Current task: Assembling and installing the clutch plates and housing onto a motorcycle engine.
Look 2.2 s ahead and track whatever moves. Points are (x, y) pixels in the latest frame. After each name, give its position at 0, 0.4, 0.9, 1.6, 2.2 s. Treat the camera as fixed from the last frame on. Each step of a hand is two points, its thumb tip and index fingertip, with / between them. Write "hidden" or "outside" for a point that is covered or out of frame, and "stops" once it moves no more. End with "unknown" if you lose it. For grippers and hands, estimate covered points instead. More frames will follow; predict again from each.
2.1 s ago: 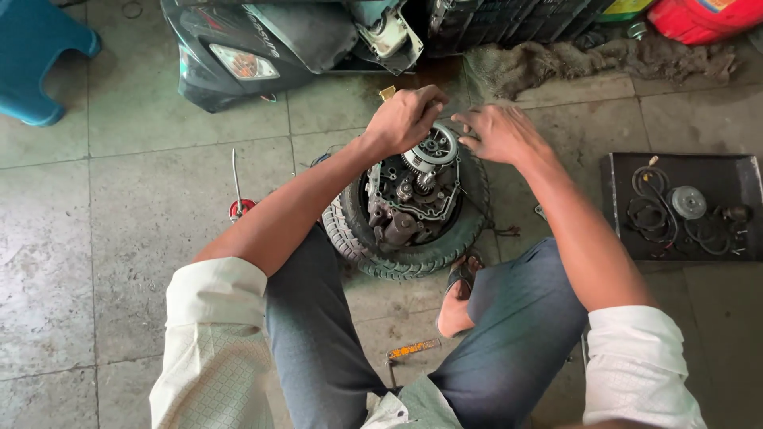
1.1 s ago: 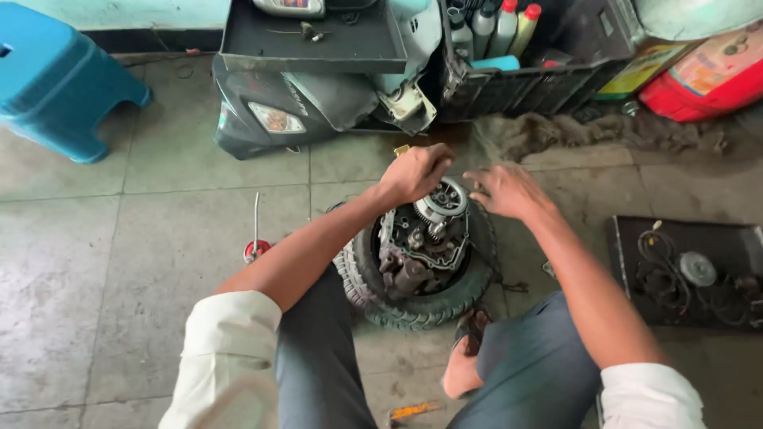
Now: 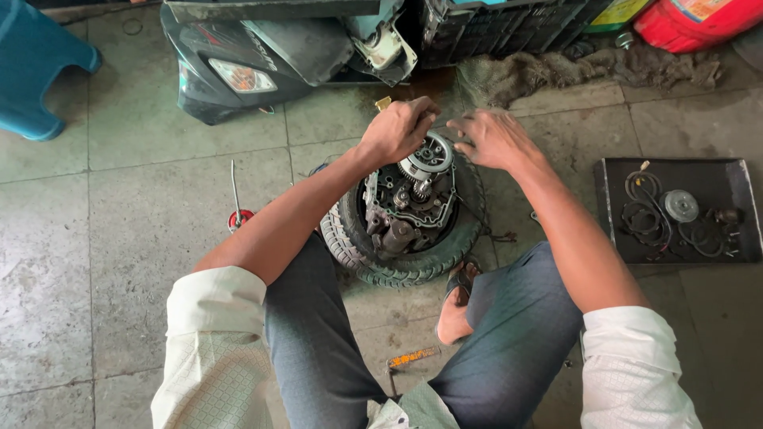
left hand: (431, 118)/(433, 111) (429, 112)/(431, 109) (443, 121)/(445, 115) (447, 118)/(448, 113) (427, 110)/(431, 108)

